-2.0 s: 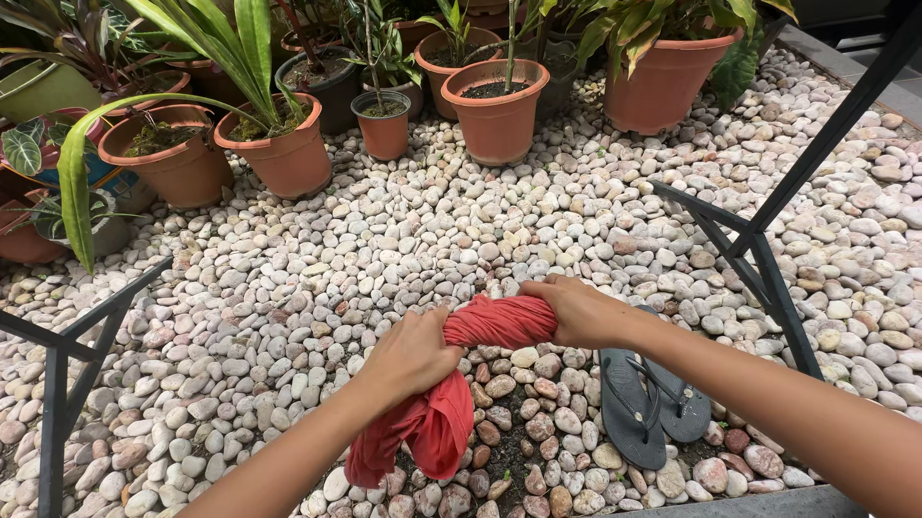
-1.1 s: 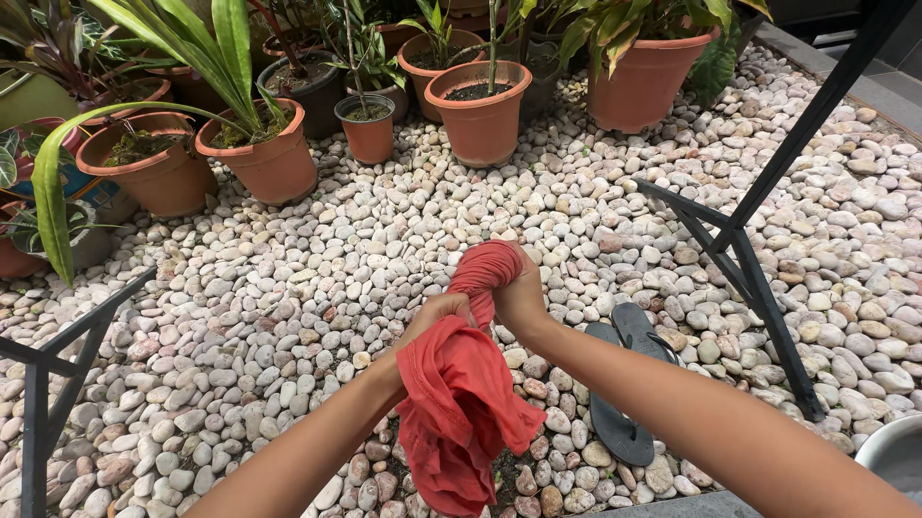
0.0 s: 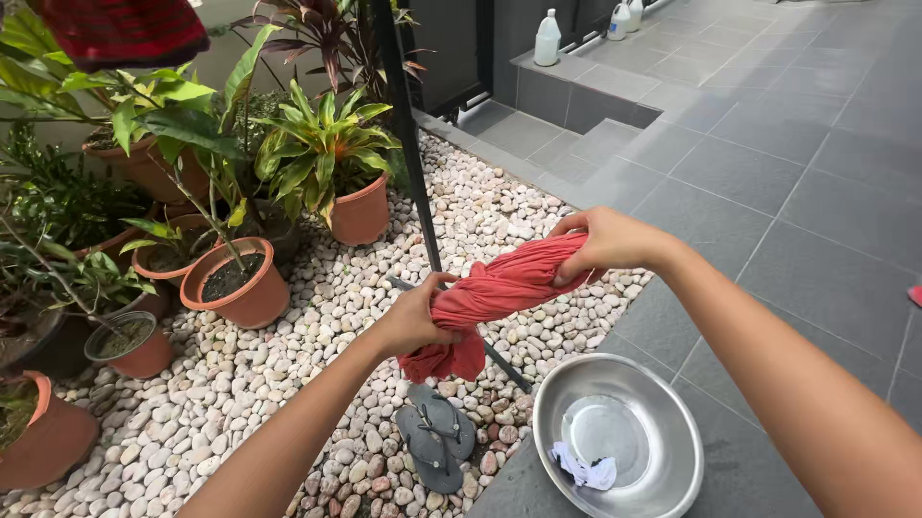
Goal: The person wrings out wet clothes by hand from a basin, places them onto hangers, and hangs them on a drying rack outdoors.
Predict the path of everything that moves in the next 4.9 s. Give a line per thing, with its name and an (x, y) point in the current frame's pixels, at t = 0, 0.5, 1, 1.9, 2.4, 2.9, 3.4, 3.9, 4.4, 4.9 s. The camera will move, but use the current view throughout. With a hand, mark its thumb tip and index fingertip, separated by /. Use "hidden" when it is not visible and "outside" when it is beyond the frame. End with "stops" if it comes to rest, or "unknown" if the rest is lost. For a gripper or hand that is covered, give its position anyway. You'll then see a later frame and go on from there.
red t-shirt: (483, 298) (738, 27) outside hidden hidden hidden hidden hidden hidden hidden
left hand: (456, 344)/(456, 285) outside/(681, 1) unknown
right hand: (561, 280)/(551, 251) outside outside unknown

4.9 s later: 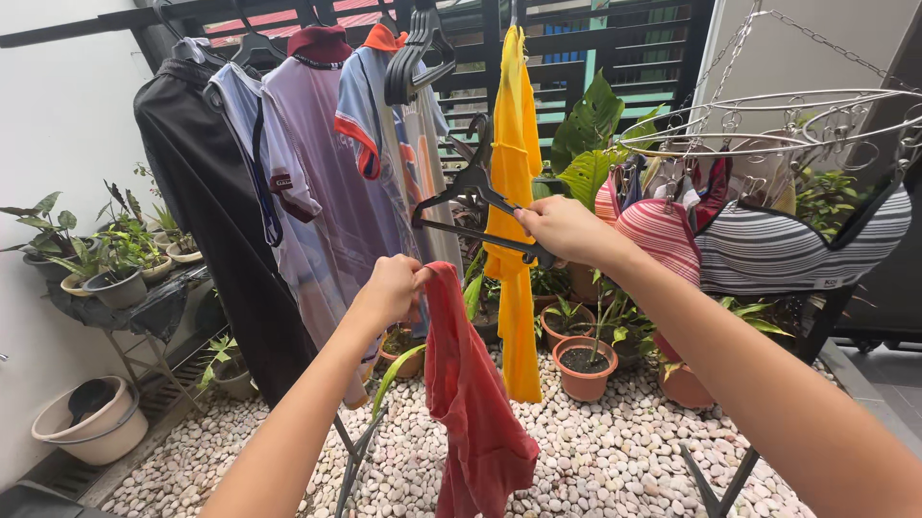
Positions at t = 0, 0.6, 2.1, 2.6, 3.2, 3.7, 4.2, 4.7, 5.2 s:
red t-shirt: (473, 403) outside outside outside (659, 512) (662, 463) outside outside outside
black plastic hanger: (475, 194) (712, 240) outside outside outside (791, 438) (782, 417) (714, 458) (707, 442)
left hand: (428, 275)/(416, 288) (663, 377)/(655, 379) (776, 459)/(757, 443) (721, 471)/(749, 478) (663, 425)/(686, 409) (715, 428)/(752, 401) (753, 428)/(758, 391) (675, 457)/(683, 438) (671, 436)/(674, 420)
right hand: (524, 218)/(536, 234) (736, 346)/(704, 368) outside outside outside outside outside outside (909, 503)/(907, 503)

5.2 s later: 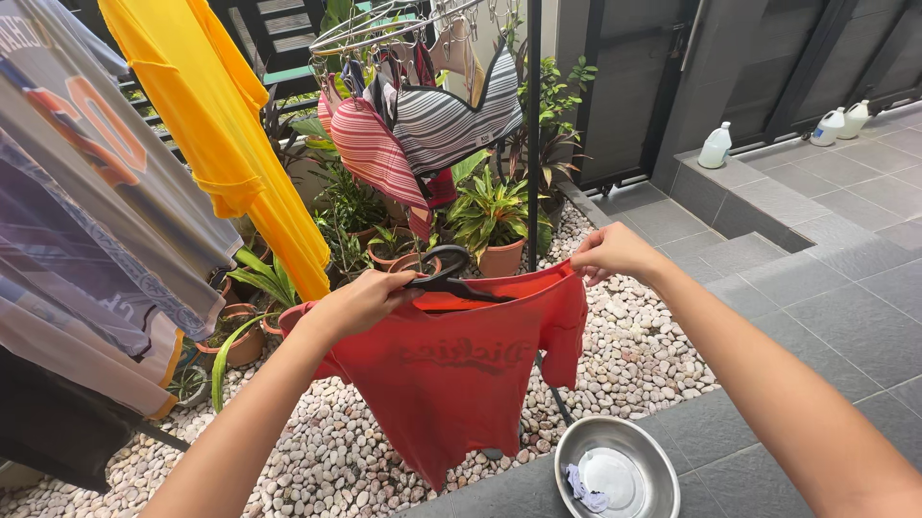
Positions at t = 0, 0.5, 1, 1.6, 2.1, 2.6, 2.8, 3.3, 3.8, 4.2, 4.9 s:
red t-shirt: (454, 367) (461, 361) (482, 359) (506, 358) (482, 356) (390, 349) (361, 339) (381, 280) (427, 207) (330, 159) (226, 122)
black plastic hanger: (444, 285) (426, 243) (474, 251) (495, 244) (470, 230) (348, 200) (298, 185) (281, 110) (293, 57) outside outside
yellow shirt on a hanger: (216, 137) (216, 137) (216, 137) (216, 137) (216, 137) (216, 137) (216, 137) (216, 137) (216, 137) (142, 100) (75, 117)
left hand: (415, 292)/(419, 279) (406, 255)/(407, 249) (408, 290)/(406, 229) (385, 305)/(383, 250) (387, 264)/(377, 253) (258, 259)/(257, 254) (221, 242)/(177, 247) (224, 186)/(184, 162) (180, 142)/(182, 141) outside outside/(64, 33)
right hand: (574, 270)/(576, 271) (546, 254)/(539, 226) (519, 271)/(512, 242) (554, 248)/(535, 219) (511, 246)/(508, 229) (452, 235)/(444, 211) (415, 210)/(404, 193) (386, 141)/(382, 139) (392, 74)/(390, 81) outside/(277, 5) outside

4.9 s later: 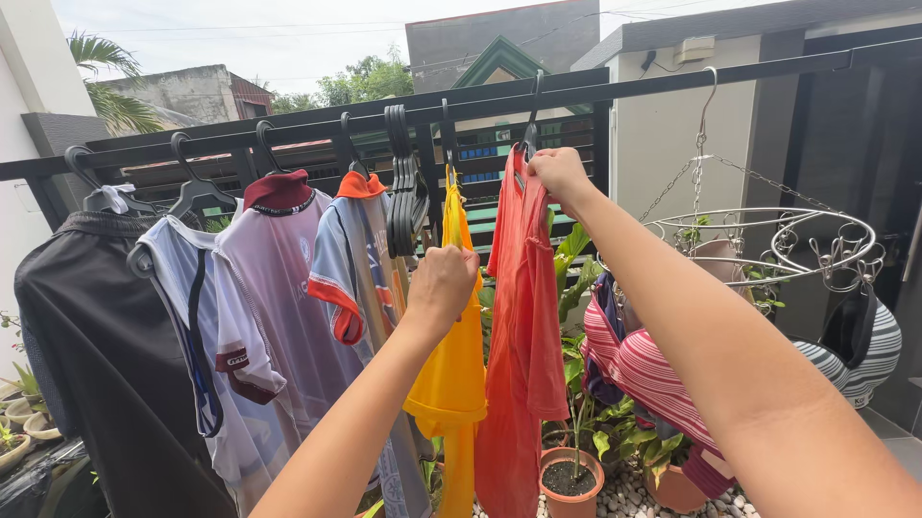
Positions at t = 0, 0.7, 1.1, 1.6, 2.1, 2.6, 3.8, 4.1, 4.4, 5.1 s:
red t-shirt: (519, 338) (586, 336) (606, 491) hidden hidden hidden hidden hidden hidden hidden
black plastic hanger: (529, 140) (563, 191) hidden hidden hidden hidden hidden hidden hidden hidden
yellow shirt on a hanger: (454, 353) (511, 367) (511, 367) hidden hidden hidden hidden hidden hidden hidden
left hand: (469, 249)/(460, 275) outside outside outside outside outside outside outside outside outside
right hand: (532, 170)/(529, 172) (690, 425)/(692, 419) outside outside outside outside outside outside outside outside

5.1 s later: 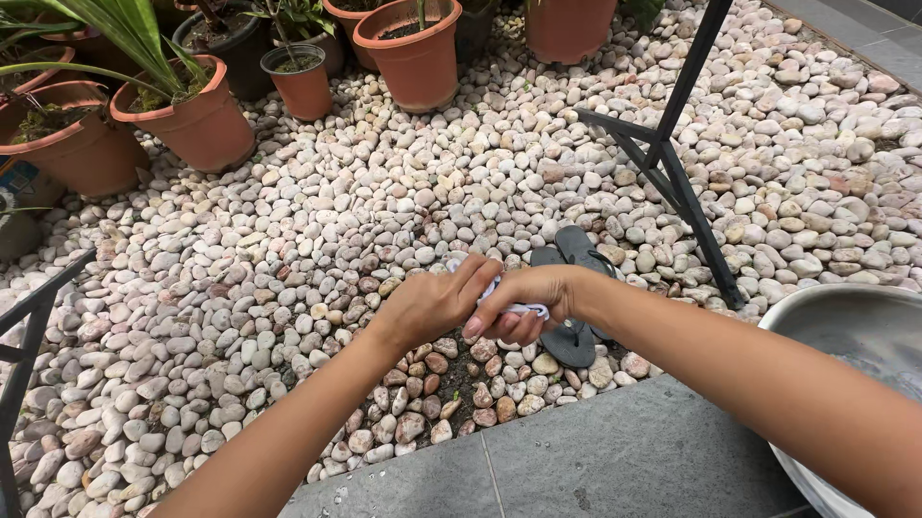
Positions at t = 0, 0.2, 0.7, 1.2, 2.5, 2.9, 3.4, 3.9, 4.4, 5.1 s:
white and grey sock: (483, 285) (456, 269) (483, 308) (482, 274) (481, 323) (486, 308) (490, 329) (487, 322) (485, 317) (505, 296)
white and grey sock: (529, 309) (528, 311) (525, 315) (523, 318) hidden (492, 312) (523, 373) hidden hidden (530, 300)
left hand: (476, 292)/(486, 263) (467, 283)/(467, 276) (470, 337)/(466, 338) (493, 323)/(506, 291) (503, 348)/(480, 352) (489, 327)/(490, 300) (498, 340)/(517, 325) (467, 322)/(465, 321) (490, 348)/(489, 358) (504, 320)/(492, 268)
right hand: (470, 325)/(502, 316) (488, 335)/(502, 322) (493, 313)/(485, 284) (488, 323)/(516, 323) (485, 304)/(486, 299) (510, 312)/(497, 294) (486, 404)/(503, 403) (505, 307)/(462, 255) (486, 307)/(474, 292) (525, 332)/(517, 285)

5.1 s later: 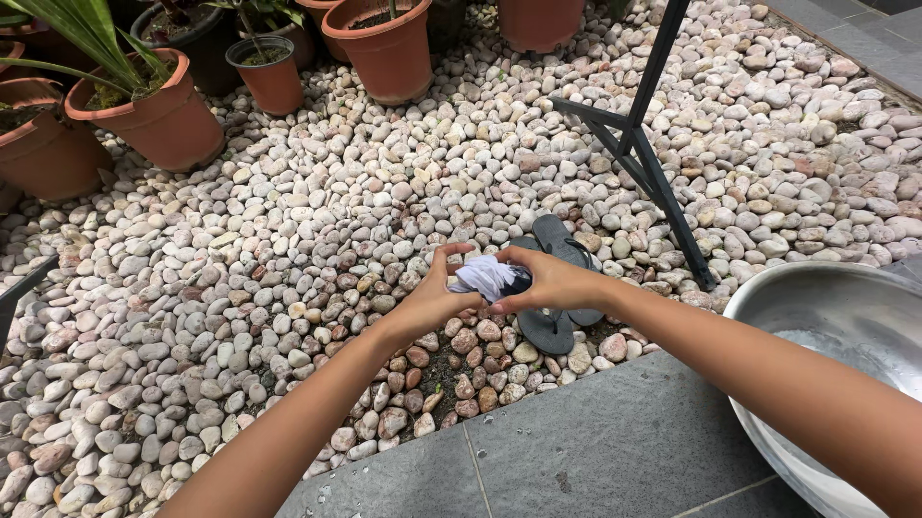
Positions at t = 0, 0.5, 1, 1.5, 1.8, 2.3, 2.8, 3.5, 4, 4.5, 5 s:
white and grey sock: (478, 278) (704, 147) hidden hidden hidden hidden hidden hidden hidden hidden hidden
white and grey sock: (504, 281) (771, 188) hidden hidden hidden hidden hidden hidden hidden hidden hidden
left hand: (478, 302)/(465, 250) (668, 143)/(673, 139) unknown
right hand: (500, 313)/(491, 266) (771, 116)/(711, 144) unknown

